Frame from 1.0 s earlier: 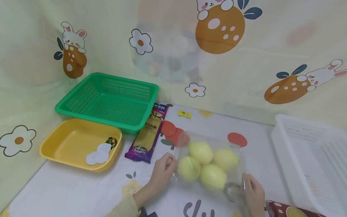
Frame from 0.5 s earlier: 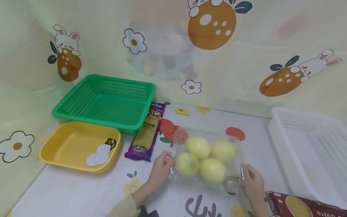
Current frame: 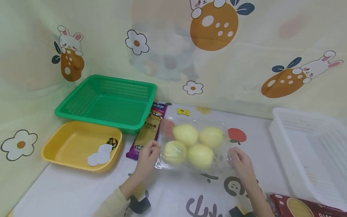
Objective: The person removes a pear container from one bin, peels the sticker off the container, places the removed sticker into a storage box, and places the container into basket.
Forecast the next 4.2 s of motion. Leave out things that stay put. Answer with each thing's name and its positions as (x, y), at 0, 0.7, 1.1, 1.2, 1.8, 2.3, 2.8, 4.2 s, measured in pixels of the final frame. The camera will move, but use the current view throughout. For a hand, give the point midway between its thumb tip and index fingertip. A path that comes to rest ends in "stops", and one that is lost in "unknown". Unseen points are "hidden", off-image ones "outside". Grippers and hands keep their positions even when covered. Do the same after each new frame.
clear plastic container of pears: (192, 145) (148, 108) (129, 99) (127, 98) (123, 98) (125, 101) (123, 102) (122, 105)
left hand: (165, 146) (124, 121) (113, 118) (113, 116) (122, 114) (126, 117) (128, 119) unknown
right hand: (234, 151) (186, 104) (168, 86) (166, 84) (157, 86) (157, 87) (156, 92) unknown

